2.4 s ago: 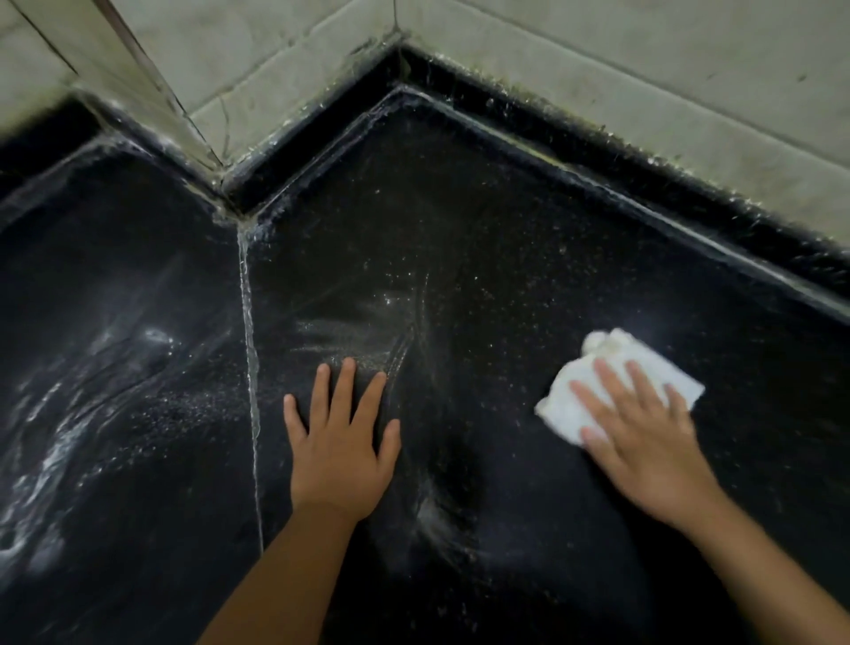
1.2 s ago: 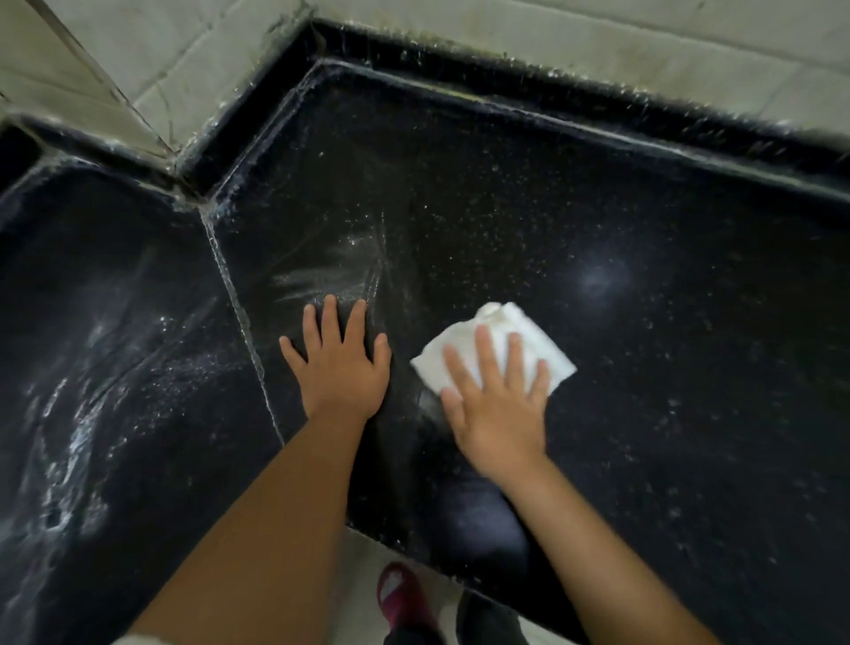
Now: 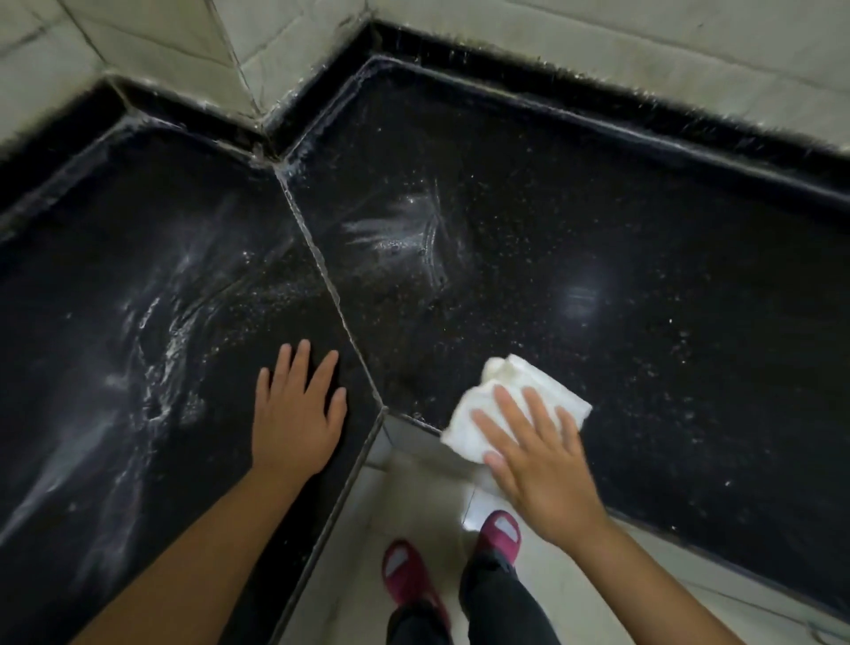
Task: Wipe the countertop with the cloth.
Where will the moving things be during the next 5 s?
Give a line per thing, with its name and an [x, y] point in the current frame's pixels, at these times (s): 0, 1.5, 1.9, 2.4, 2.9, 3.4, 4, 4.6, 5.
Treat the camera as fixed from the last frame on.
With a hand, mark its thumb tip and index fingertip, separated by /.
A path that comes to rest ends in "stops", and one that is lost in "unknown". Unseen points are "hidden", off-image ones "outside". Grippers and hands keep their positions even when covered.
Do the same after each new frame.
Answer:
white folded cloth: [514, 412] [453, 390] [476, 239] [525, 304] [378, 238] [547, 190] [479, 267] [366, 214] [541, 144]
left hand: [340, 385]/[327, 360] [336, 387]/[328, 361] [336, 386]/[329, 360] [327, 364]/[322, 354] [318, 352]/[312, 335] [322, 291]/[293, 268] [326, 291]/[297, 280] stops
right hand: [487, 441]/[476, 420] [433, 426]/[417, 394] [443, 255]/[445, 226] [501, 330]/[489, 309] [355, 265]/[345, 251] [517, 201]/[516, 180] [465, 290]/[454, 294] [350, 243]/[333, 229] [508, 152]/[513, 135]

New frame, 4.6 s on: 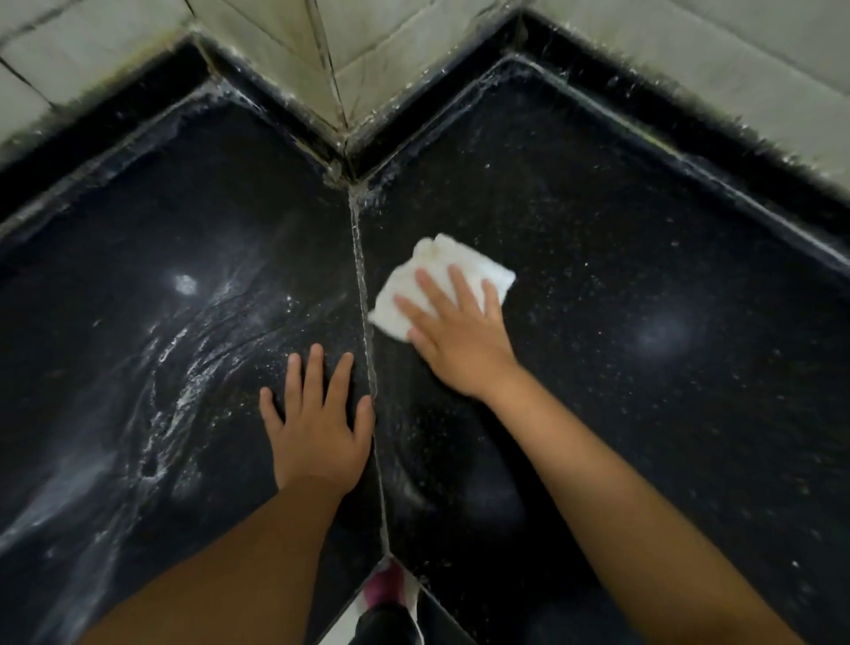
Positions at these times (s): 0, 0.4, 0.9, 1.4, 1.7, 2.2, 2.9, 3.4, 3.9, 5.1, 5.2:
white folded cloth: [441, 289] [699, 248] [450, 275] [560, 227] [485, 371] [563, 272] [561, 259] [720, 337] [651, 198] [502, 158] [497, 212]
left hand: [365, 397]/[343, 344] [362, 397]/[345, 344] [363, 395]/[343, 348] [362, 400]/[342, 342] [363, 403]/[341, 341] [363, 403]/[341, 343] [364, 401]/[342, 342] [364, 378]/[343, 331] [413, 272]/[391, 224] [412, 278]/[386, 252] [414, 278]/[388, 249]
right hand: [411, 324]/[397, 292] [649, 245]/[663, 218] [415, 307]/[408, 276] [516, 238]/[525, 207] [453, 405]/[447, 394] [520, 286]/[522, 253] [518, 275]/[523, 241] [677, 345]/[683, 305] [607, 197]/[623, 168] [469, 176]/[467, 144] [465, 241]/[457, 206]

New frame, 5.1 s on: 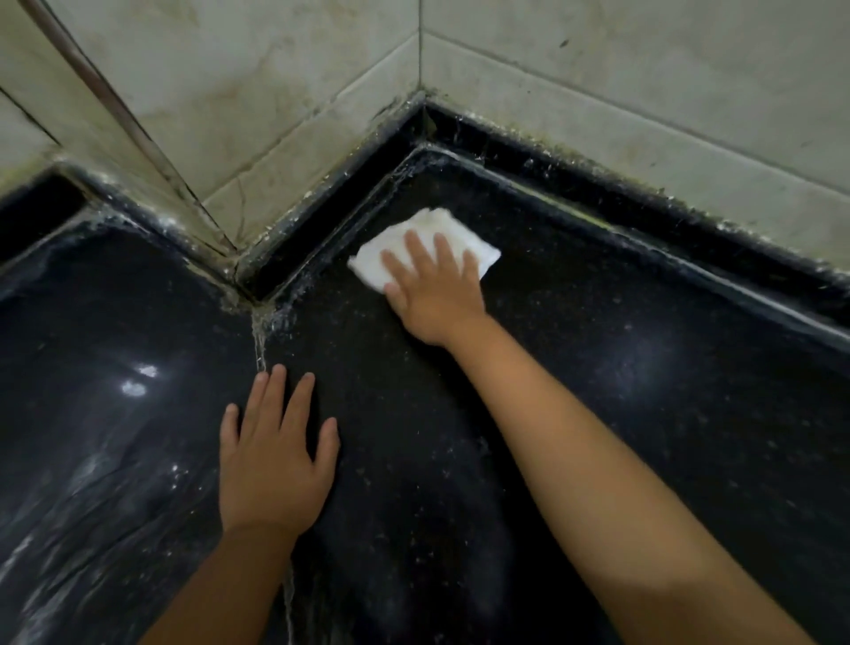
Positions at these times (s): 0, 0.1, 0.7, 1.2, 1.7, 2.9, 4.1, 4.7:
white folded cloth: [424, 254] [424, 318] [436, 194] [490, 213] [539, 456] [398, 537] outside outside
left hand: [330, 417]/[303, 378] [331, 418]/[304, 375] [327, 415]/[304, 379] [331, 416]/[304, 368] [330, 413]/[304, 368] outside/[188, 601] outside outside
right hand: [388, 280]/[384, 243] [390, 359]/[379, 315] [391, 213]/[394, 181] [453, 233]/[452, 201] [510, 498]/[493, 471] [313, 611]/[342, 505] outside outside

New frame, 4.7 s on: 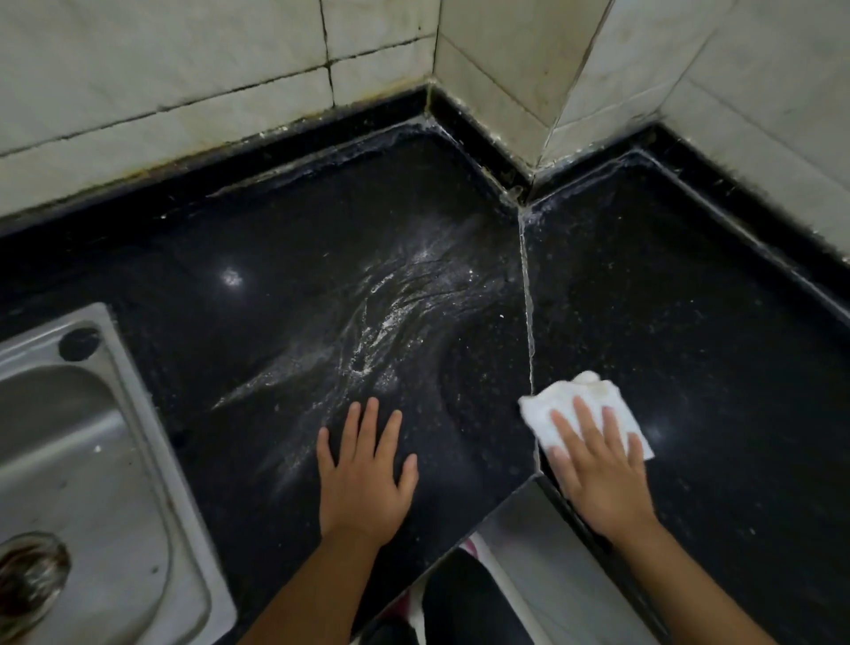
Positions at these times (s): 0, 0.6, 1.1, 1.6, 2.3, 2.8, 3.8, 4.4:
white folded cloth: [586, 422] [500, 396] [446, 328] [556, 319] [562, 346] [645, 368] [658, 278] [546, 318]
left hand: [404, 452]/[385, 422] [403, 434]/[383, 414] [404, 436]/[385, 415] [403, 434]/[383, 412] [409, 436]/[388, 426] [424, 394]/[406, 408] [441, 338]/[405, 314] [444, 337]/[409, 312]
right hand: [547, 435]/[547, 404] [480, 420]/[473, 418] [417, 354]/[408, 332] [519, 337]/[517, 308] [533, 373]/[517, 334] [611, 373]/[607, 375] [624, 274]/[628, 255] [537, 338]/[517, 332]

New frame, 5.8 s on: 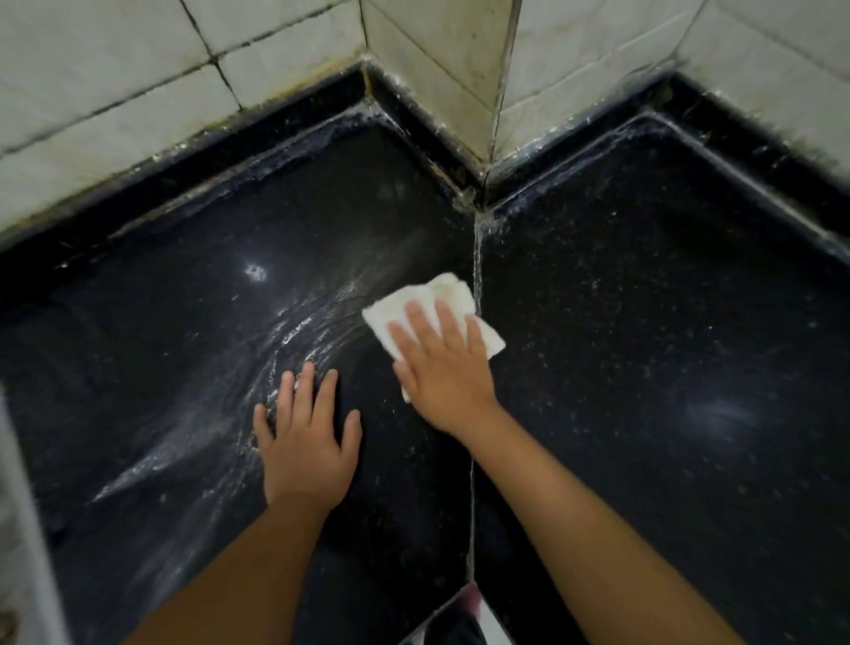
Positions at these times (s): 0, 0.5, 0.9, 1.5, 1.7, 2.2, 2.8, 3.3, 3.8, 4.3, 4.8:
white folded cloth: [432, 327] [751, 350] [461, 440] [583, 524] [538, 616] outside [436, 598] outside [280, 400] [453, 346] [366, 441]
left hand: [353, 412]/[327, 362] [349, 404]/[325, 361] [349, 407]/[325, 364] [395, 534]/[402, 473] [401, 585]/[412, 522] outside/[427, 573] [258, 641]/[265, 565] outside outside/[82, 593] [178, 457]/[150, 415] [181, 415]/[150, 383]
right hand: [399, 357]/[393, 323] [702, 333]/[728, 309] [430, 488]/[427, 461] [535, 549]/[546, 483] outside/[478, 629] outside outside/[397, 603] outside [228, 429]/[234, 381] [404, 362]/[416, 317] [331, 481]/[318, 445]

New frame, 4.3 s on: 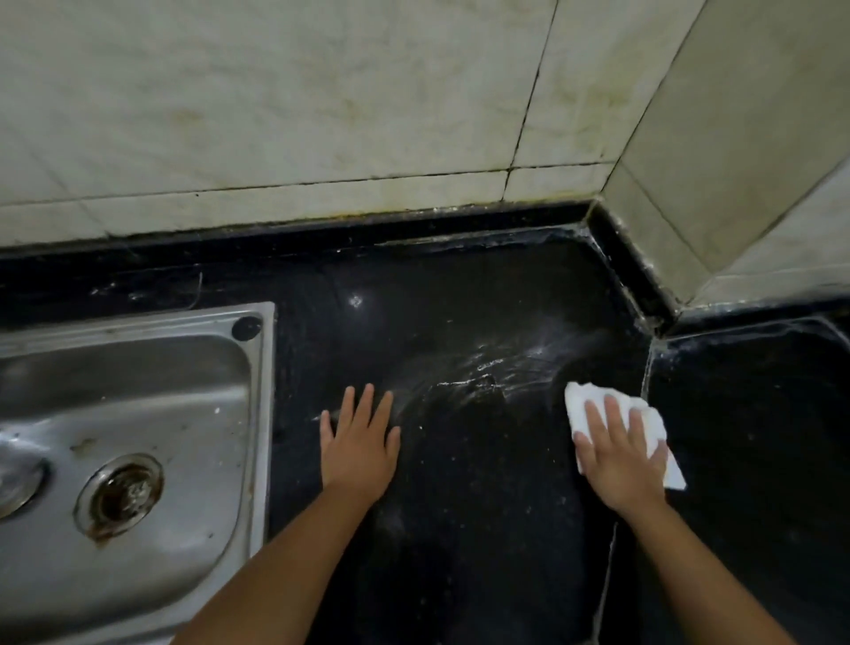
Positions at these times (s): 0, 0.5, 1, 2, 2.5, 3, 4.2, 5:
white folded cloth: [622, 432] [528, 475] [479, 381] [540, 411] [580, 287] [557, 412] [555, 361] [504, 362]
left hand: [394, 418]/[382, 379] [394, 389]/[378, 357] [393, 388]/[378, 355] [396, 386]/[377, 357] [398, 387]/[378, 360] [394, 389]/[377, 357] [397, 386]/[378, 358] [396, 388]/[379, 368]
right hand: [577, 426]/[589, 397] [494, 493]/[479, 461] [443, 387]/[442, 367] [506, 415]/[502, 417] [545, 286]/[552, 268] [525, 423]/[519, 417] [514, 363]/[516, 360] [471, 377]/[466, 369]

